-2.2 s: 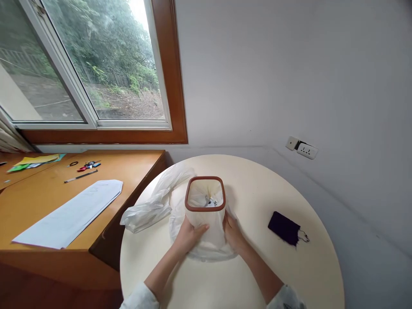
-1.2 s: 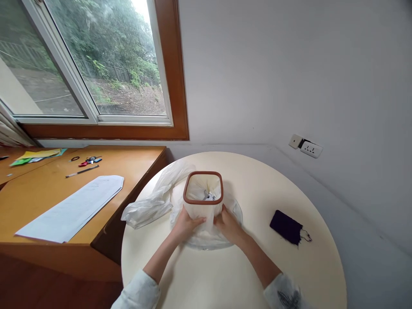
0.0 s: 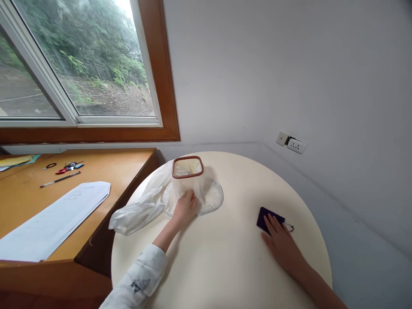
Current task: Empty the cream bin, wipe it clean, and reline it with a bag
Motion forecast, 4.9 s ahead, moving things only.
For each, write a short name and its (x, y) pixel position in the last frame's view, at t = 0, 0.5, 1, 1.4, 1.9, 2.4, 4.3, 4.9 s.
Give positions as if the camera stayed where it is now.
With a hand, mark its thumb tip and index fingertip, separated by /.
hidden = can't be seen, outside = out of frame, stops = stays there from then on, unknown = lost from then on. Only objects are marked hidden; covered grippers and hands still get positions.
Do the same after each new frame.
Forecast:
cream plastic bin: (189, 182) (189, 182) (189, 182) (189, 182) (189, 182) (189, 182) (247, 236) (245, 240)
brown bin rim ring: (187, 167) (187, 167) (187, 167) (187, 167) (187, 167) (187, 167) (266, 217) (296, 140)
white plastic bag with trash: (192, 190) (192, 190) (192, 190) (192, 190) (192, 190) (192, 190) (252, 255) (247, 250)
purple cloth: (270, 221) (192, 238) (184, 235) stops
left hand: (195, 200)/(196, 198) (181, 208)/(181, 212) (185, 236)/(188, 229) (231, 284)/(231, 247) unknown
right hand: (262, 236)/(264, 219) (187, 265)/(186, 237) (215, 243)/(207, 223) (247, 268)/(238, 240) (248, 266)/(238, 239) (217, 198)/(210, 191) (266, 229)/(265, 235) (291, 170)/(286, 166)

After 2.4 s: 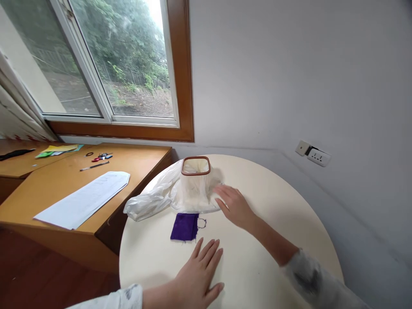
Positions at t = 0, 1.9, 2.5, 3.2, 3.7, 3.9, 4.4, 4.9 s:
cream plastic bin: (196, 181) (240, 241) (242, 246) (244, 244) (245, 247) stops
brown bin rim ring: (196, 166) (248, 220) (302, 148) (268, 196) (279, 206) stops
white plastic bag with trash: (196, 189) (245, 262) (245, 258) (246, 257) (242, 259) (243, 254) (245, 227) (252, 234)
right hand: (219, 199)/(213, 191) (261, 238)/(260, 244) (300, 181)/(295, 176) (274, 210)/(269, 201) (270, 238)/(271, 241) (270, 221)/(271, 228) (319, 204)/(313, 199) (354, 245)/(342, 245)

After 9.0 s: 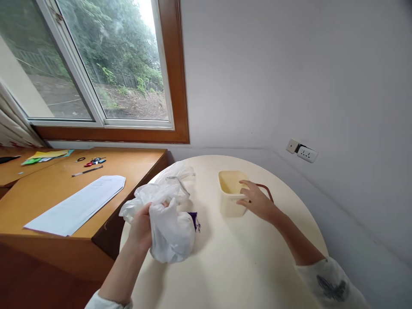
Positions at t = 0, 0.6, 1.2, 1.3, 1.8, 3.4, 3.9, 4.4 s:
cream plastic bin: (233, 193) (237, 185) stops
white plastic bag with trash: hidden (184, 235) (188, 261) (185, 270) (175, 278) (223, 305) (221, 293) (219, 267)
right hand: (240, 200)/(243, 201) (201, 239)/(192, 218) (227, 238)/(215, 222) (227, 235)/(208, 215) (233, 243)/(226, 250) unknown

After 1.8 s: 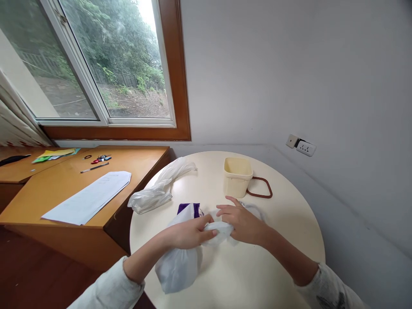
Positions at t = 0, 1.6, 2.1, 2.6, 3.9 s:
white plastic bag with trash: (182, 253) (223, 266) (221, 261) (220, 245) (222, 213)
left hand: (218, 232)/(218, 232) (208, 227)/(237, 217) (220, 230)/(232, 238) (210, 210)/(219, 214) unknown

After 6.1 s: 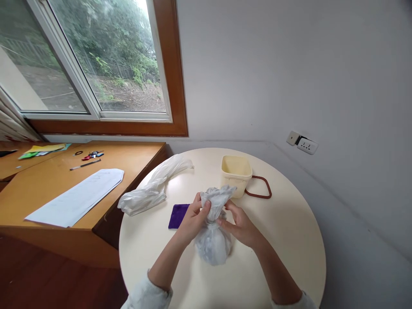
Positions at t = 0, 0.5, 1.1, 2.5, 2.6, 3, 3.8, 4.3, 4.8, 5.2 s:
cream plastic bin: (236, 175) (236, 175) (236, 175) (236, 175) (236, 175) (236, 175) (230, 188) (226, 200) stops
white plastic bag with trash: (214, 232) (221, 233) (229, 237) (253, 171) stops
purple cloth: (179, 215) (179, 215) (179, 215) (179, 215) (179, 215) (186, 215) (183, 215) (185, 234) (253, 264) (263, 235)
left hand: (211, 201)/(215, 216) (230, 229)/(223, 195) (223, 230)/(219, 199) (204, 208)/(207, 207) (202, 207)/(204, 206) (184, 216)/(185, 208) (176, 215)/(179, 218) (183, 214)/(187, 218) (200, 212)/(201, 207) unknown
right hand: (217, 219)/(212, 203) (219, 208)/(214, 203) (229, 222)/(228, 214) unknown

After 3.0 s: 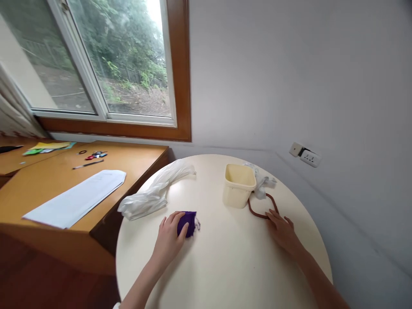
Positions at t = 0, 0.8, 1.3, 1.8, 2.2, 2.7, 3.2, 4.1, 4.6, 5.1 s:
cream plastic bin: (239, 185) (233, 197) (230, 211) (230, 211) (230, 210) (231, 210) (233, 217) (236, 236) stops
purple cloth: (187, 223) (184, 223) (188, 246) (257, 282) (266, 250) (265, 230) (279, 217) hidden hidden hidden
left hand: (185, 225)/(186, 216) (177, 223)/(179, 227) (187, 224)/(191, 228) (203, 222)/(204, 216) unknown
right hand: (268, 220)/(264, 213) (238, 202)/(236, 200) (228, 255)/(224, 223) (259, 259)/(251, 254) (276, 245)/(274, 239) (271, 224)/(267, 216) (288, 212)/(275, 202) unknown

